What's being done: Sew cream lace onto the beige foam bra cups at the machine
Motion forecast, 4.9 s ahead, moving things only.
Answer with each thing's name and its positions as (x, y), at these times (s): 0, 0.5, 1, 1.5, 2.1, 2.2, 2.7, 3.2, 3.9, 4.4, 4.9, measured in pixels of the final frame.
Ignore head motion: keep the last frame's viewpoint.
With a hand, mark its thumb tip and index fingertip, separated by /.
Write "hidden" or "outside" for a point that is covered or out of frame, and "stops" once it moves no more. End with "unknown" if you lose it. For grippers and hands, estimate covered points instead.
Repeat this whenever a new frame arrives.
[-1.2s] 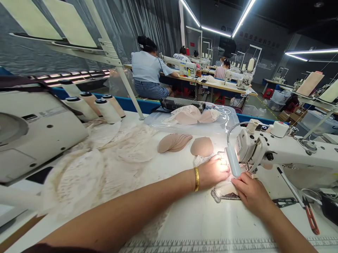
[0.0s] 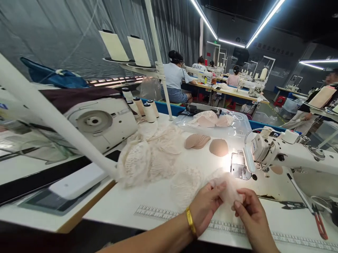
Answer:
beige foam bra cup with cream lace: (228, 190) (231, 195) (232, 192) (234, 191) (236, 189) (236, 187) (241, 195) (243, 193) (243, 191) (241, 185) (241, 180)
left hand: (229, 186)/(231, 188) (229, 189)/(232, 180) (227, 177)/(227, 178) (232, 179)/(233, 176) (238, 177)/(239, 179) (237, 175)/(240, 178) (225, 193)/(232, 202) (226, 192)/(235, 198) (226, 188)/(235, 194) (227, 181)/(232, 185) (226, 175)/(234, 178)
right hand: (237, 200)/(236, 191) (248, 192)/(242, 178) (243, 194)/(244, 178) (243, 194)/(244, 178) (240, 196)/(247, 179) (239, 202)/(246, 182) (250, 181)/(241, 187) (252, 183)/(243, 184) (254, 183)/(246, 184) (255, 183)/(248, 185) (257, 178)/(251, 173)

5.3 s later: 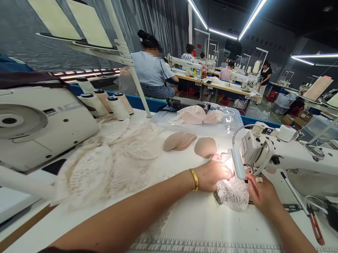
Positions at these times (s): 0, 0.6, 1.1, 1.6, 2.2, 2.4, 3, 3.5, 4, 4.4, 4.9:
beige foam bra cup with cream lace: (232, 186) (232, 186) (231, 180) (229, 176) (230, 177) (231, 177) (232, 178) (231, 177) (228, 166) (223, 160) (226, 161)
cream lace piece: (160, 221) (160, 221) (160, 221) (160, 221) (160, 221) (160, 221) (160, 221) (160, 221) (160, 221) (160, 221) (155, 213)
left hand: (213, 182)/(223, 185) (222, 204)/(222, 190) (218, 183)/(226, 188) (221, 178)/(227, 182) (221, 179)/(227, 182) (220, 181)/(228, 182) (220, 180)/(229, 181) (228, 190)/(222, 191) (230, 182)/(226, 182) (217, 167)/(219, 171) (178, 188)/(176, 179)
right hand: (250, 182)/(244, 177) (251, 185)/(240, 184) (243, 185)/(237, 183) (241, 184)/(236, 180) (249, 179)/(245, 180) (249, 179)/(245, 179) (249, 180)/(246, 179) (243, 190)/(236, 191) (242, 185)/(236, 184) (243, 185)/(238, 181) (238, 196)/(234, 195)

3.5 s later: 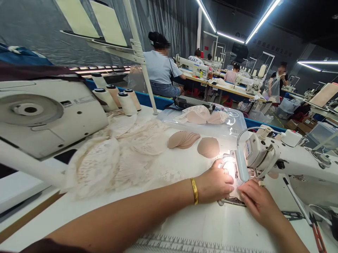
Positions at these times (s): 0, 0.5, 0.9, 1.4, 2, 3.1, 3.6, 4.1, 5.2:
beige foam bra cup with cream lace: (233, 179) (230, 168) (226, 161) stops
cream lace piece: (172, 179) (172, 179) (172, 179) (162, 205) (219, 202) (212, 222) (211, 222) (207, 215) (205, 233)
left hand: (229, 192)/(223, 192) (231, 184)/(227, 184) (220, 168)/(221, 172) (180, 186)/(179, 177) (227, 231)/(224, 195) (217, 205)/(203, 203) (212, 203)/(195, 201) unknown
right hand: (244, 194)/(237, 194) (243, 188)/(237, 186) (244, 188)/(239, 184) (239, 199)/(235, 197) (223, 202)/(225, 174) (226, 203)/(225, 204) (225, 191)/(225, 200) (221, 185)/(222, 195) (223, 212)/(217, 215)

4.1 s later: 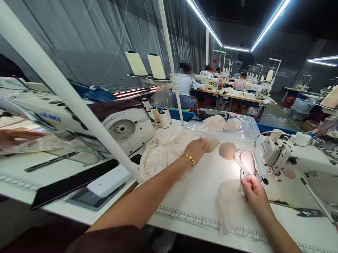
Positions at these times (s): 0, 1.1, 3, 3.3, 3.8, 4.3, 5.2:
cream lace piece: (233, 204) (234, 213) (240, 194) (241, 193) (236, 175) (237, 175) (233, 181)
beige foam bra cup: hidden (242, 194) (248, 187) (249, 186) (250, 185) (250, 185) (242, 182)
right hand: (243, 178)/(244, 188) (248, 197)/(243, 199) (260, 193)/(251, 193) (260, 193)/(251, 193) (261, 186)/(254, 185) (262, 186)/(254, 184) (249, 183)/(252, 178)

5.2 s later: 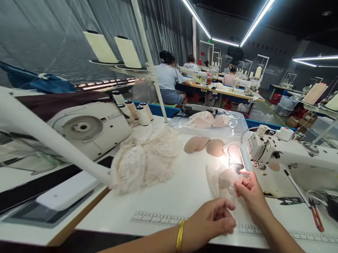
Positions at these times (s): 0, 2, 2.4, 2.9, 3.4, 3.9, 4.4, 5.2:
cream lace piece: (220, 179) (238, 206) (239, 204) (239, 202) (237, 191) (239, 186) (244, 182) (241, 179)
beige foam bra cup: (229, 179) (240, 185) (240, 183) (240, 182) (239, 178) (240, 176) stops
left hand: (234, 214)/(234, 208) (228, 191)/(231, 196) (228, 189)/(230, 193) (228, 188)/(230, 192) (227, 177)/(229, 181) (227, 173)/(228, 179) (235, 170)/(232, 178) (230, 186)/(232, 184)

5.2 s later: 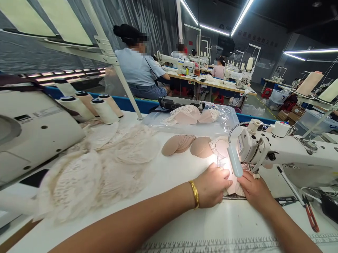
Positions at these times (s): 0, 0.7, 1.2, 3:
cream lace piece: (232, 183) (233, 183) (234, 182) (224, 162)
beige foam bra cup: (232, 181) (234, 181) (234, 181) (225, 161)
left hand: (219, 193)/(222, 191) (219, 181)/(221, 186) (222, 178)/(223, 185) (219, 153)/(226, 152)
right hand: (244, 181)/(237, 183) (245, 181)/(234, 171) (246, 180)/(237, 170) (243, 184)/(234, 183)

